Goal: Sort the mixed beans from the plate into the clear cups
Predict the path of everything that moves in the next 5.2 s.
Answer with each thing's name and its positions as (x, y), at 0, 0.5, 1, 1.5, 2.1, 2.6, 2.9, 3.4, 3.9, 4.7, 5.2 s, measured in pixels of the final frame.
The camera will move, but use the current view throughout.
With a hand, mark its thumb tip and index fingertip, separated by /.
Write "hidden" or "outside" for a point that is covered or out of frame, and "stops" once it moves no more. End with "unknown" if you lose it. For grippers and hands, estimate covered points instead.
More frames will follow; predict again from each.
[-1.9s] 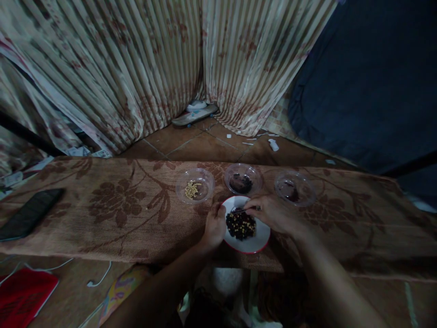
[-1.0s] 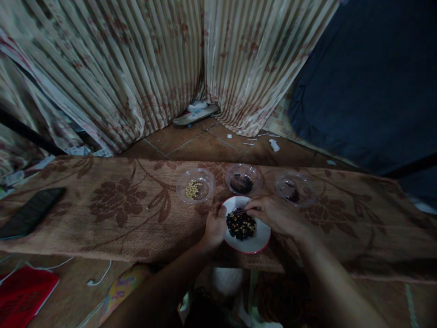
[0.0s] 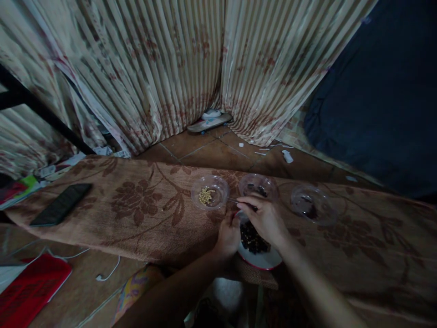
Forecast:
metal tweezers: (238, 201) (266, 220) (267, 221) (267, 221) (244, 198) (253, 201) (266, 219) (265, 221) (266, 221) (265, 222) (272, 216)
right hand: (242, 204)/(236, 201) (268, 223)/(262, 223) (267, 224)/(261, 227) (266, 224)/(262, 228) (249, 201)/(243, 199) (258, 204)/(254, 202) (266, 223)/(261, 223) (265, 225)/(260, 226) (265, 224)/(261, 226) (265, 224)/(259, 226) (273, 219)/(267, 218)

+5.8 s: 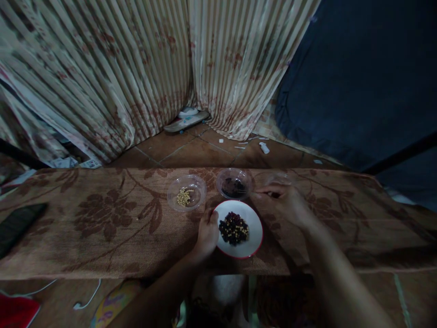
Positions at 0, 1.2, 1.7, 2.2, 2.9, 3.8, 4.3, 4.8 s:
metal tweezers: (255, 192) (246, 212) (247, 212) (256, 188) (245, 213) (244, 213) (245, 213) (257, 188)
right hand: (259, 196)/(256, 194) (245, 215)/(244, 218) (247, 215)/(244, 216) (259, 191)/(255, 187) (245, 216)/(242, 218) (245, 216)/(241, 221) (245, 216)/(242, 219) (260, 189)/(257, 186)

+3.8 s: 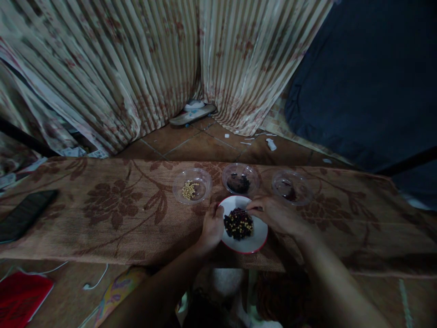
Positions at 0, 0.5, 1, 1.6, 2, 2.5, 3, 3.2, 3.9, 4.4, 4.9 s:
metal tweezers: (249, 209) (251, 209) (265, 184) (263, 211) (264, 216) (263, 216) (263, 213) stops
right hand: (250, 212)/(246, 216) (251, 211)/(247, 215) (268, 185)/(264, 182) (266, 213)/(263, 214) (266, 217)/(264, 220) (266, 216)/(264, 219) stops

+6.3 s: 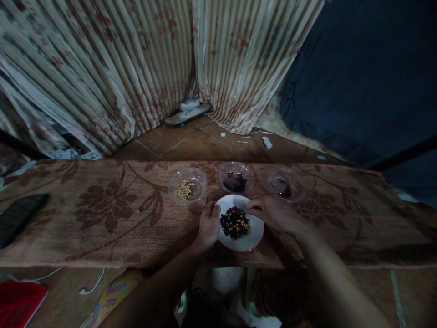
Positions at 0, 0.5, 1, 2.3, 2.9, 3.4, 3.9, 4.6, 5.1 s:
metal tweezers: (249, 209) (250, 209) (250, 209) (250, 208) (250, 208) (250, 207) (255, 190) (255, 206) (254, 211)
right hand: (249, 211)/(246, 214) (250, 211)/(247, 215) (251, 211)/(247, 213) (250, 210)/(247, 214) (249, 210)/(246, 213) (249, 210)/(247, 214) (257, 192)/(253, 191) (257, 208)/(255, 209) (253, 214)/(250, 214)

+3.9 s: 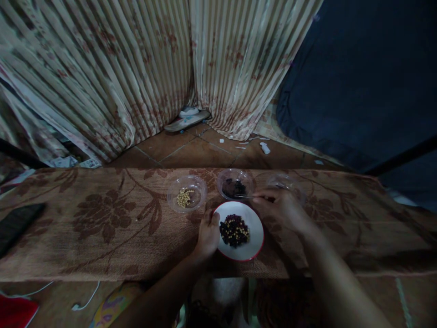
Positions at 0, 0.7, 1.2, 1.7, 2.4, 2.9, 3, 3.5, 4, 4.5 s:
metal tweezers: (253, 197) (254, 213) (254, 218) (252, 218) (254, 214) (251, 216) (251, 216) (253, 215) (257, 191) (252, 217)
right hand: (255, 199)/(251, 198) (256, 215)/(254, 216) (253, 221)/(250, 222) (252, 221)/(250, 223) (254, 217)/(251, 218) (250, 219)/(248, 221) (250, 219)/(248, 221) (251, 219)/(249, 220) (260, 193)/(256, 191) (252, 220)/(249, 221)

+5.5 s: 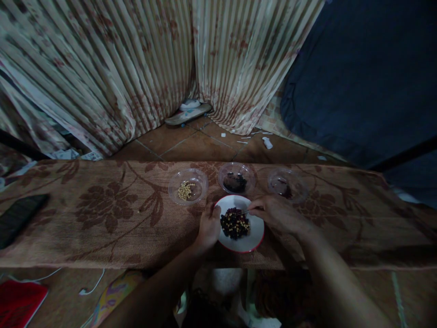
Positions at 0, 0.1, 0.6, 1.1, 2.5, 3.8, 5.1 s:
metal tweezers: (251, 210) (251, 209) (251, 210) (249, 209) (256, 199) (256, 208) (255, 209)
right hand: (250, 212)/(248, 216) (250, 212)/(248, 215) (251, 212)/(249, 217) (249, 212)/(247, 215) (258, 202)/(253, 202) (258, 209)/(255, 214) (255, 210)/(253, 213)

